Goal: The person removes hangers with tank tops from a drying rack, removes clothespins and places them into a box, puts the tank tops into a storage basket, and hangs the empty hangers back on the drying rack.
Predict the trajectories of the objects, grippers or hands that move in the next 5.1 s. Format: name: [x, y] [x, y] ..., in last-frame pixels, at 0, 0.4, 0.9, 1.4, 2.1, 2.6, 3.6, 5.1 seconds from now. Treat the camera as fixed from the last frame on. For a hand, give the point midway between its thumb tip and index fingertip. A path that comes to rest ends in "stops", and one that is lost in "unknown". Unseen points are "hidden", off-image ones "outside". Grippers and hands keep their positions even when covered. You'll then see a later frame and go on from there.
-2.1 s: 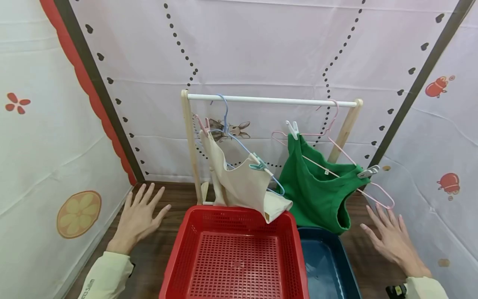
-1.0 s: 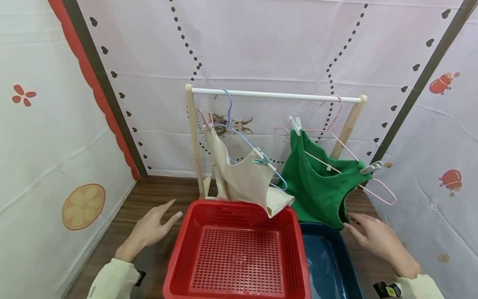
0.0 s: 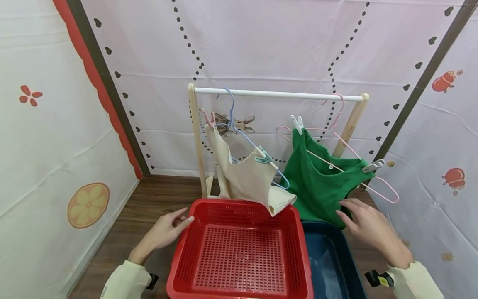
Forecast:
mint green clothespin: [264, 158] [264, 158] [264, 158] [264, 158] [264, 158] [264, 158] [265, 159] [273, 149]
right hand: [327, 207] [318, 203] [312, 200] [303, 194] [294, 182] [279, 172] [256, 165] [258, 163]

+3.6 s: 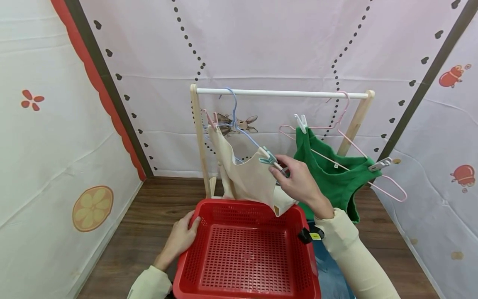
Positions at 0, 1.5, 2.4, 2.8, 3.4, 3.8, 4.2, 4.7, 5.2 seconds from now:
blue wire hanger: [235, 127] [237, 123] [252, 118] [260, 118] [271, 117] [273, 118] [276, 118] [271, 118] [264, 120]
cream tank top: [248, 179] [247, 177] [255, 178] [259, 180] [263, 183] [265, 185] [266, 187] [263, 189] [257, 194]
pink clothespin: [213, 120] [213, 117] [220, 111] [224, 111] [231, 110] [232, 110] [233, 110] [222, 112] [210, 115]
mint green clothespin: [269, 159] [277, 149] [302, 147] [313, 149] [328, 151] [332, 153] [335, 155] [337, 156] [335, 159]
right hand: [260, 165] [262, 163] [282, 163] [291, 165] [303, 166] [307, 167] [309, 169] [308, 172] [306, 176]

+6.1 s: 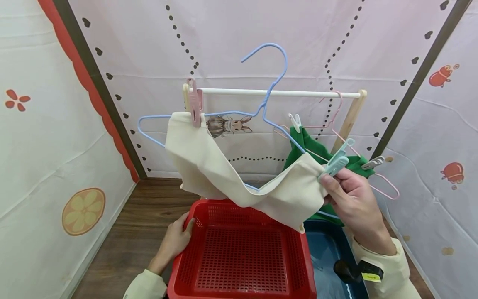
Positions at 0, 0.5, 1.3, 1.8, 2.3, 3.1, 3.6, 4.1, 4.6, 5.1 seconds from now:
blue wire hanger: [262, 112] [274, 105] [300, 91] [322, 80] [324, 89] [324, 95] [306, 99] [289, 111] [271, 126] [262, 135]
cream tank top: [247, 196] [247, 199] [254, 186] [263, 182] [264, 192] [276, 221] [268, 210] [259, 215] [253, 226] [248, 230]
pink clothespin: [196, 104] [197, 90] [216, 66] [233, 47] [234, 59] [244, 69] [238, 77] [224, 97] [207, 121] [202, 134]
mint green clothespin: [339, 159] [352, 165] [377, 164] [397, 160] [405, 165] [404, 165] [374, 160] [355, 164] [339, 170] [326, 173]
right hand: [307, 175] [320, 174] [347, 178] [367, 176] [379, 185] [375, 182] [347, 175] [332, 179] [318, 183] [306, 185]

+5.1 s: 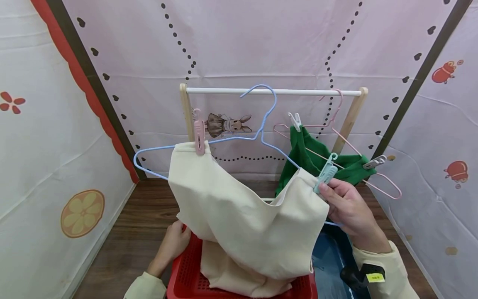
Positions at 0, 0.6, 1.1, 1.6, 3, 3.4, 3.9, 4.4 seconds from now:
blue wire hanger: [261, 135] [255, 143] [255, 149] [259, 152] [251, 177] [248, 181] [249, 182] [252, 183]
cream tank top: [246, 233] [244, 234] [245, 236] [248, 235] [246, 248] stops
pink clothespin: [199, 135] [199, 142] [204, 148] [213, 149] [213, 179] [213, 184] [213, 183] [218, 186]
mint green clothespin: [326, 174] [317, 177] [313, 181] [311, 183] [298, 195] stops
right hand: [306, 186] [299, 190] [293, 193] [292, 195] [283, 207] stops

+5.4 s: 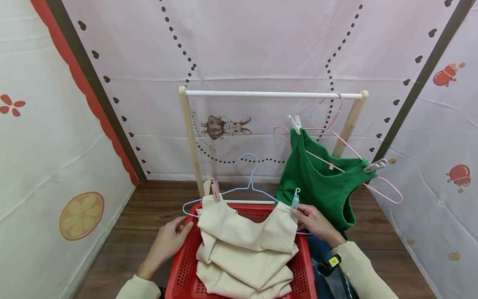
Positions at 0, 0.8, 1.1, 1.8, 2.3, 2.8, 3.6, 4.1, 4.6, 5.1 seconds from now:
blue wire hanger: [250, 187] [249, 188] [249, 190] [247, 194] stops
pink clothespin: [216, 190] [214, 193] [213, 195] [211, 200] [210, 202] [210, 204] [209, 204] [209, 204] [209, 207] [206, 211]
left hand: [182, 219] [174, 208] [178, 205] [188, 200] [193, 197] [197, 197] [203, 202] [203, 201] [204, 204] [202, 207]

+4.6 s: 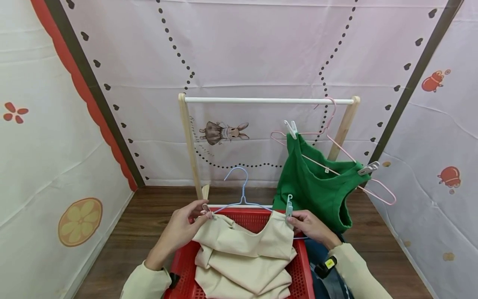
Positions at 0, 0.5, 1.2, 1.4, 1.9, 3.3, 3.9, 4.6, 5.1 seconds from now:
pink clothespin: [207, 211] [204, 215] [203, 217] [203, 216] [205, 216] [213, 214] [222, 216] [231, 217] [241, 222]
left hand: [202, 208] [201, 211] [200, 213] [200, 212] [201, 213] [204, 212] [214, 215] [224, 216] [233, 220]

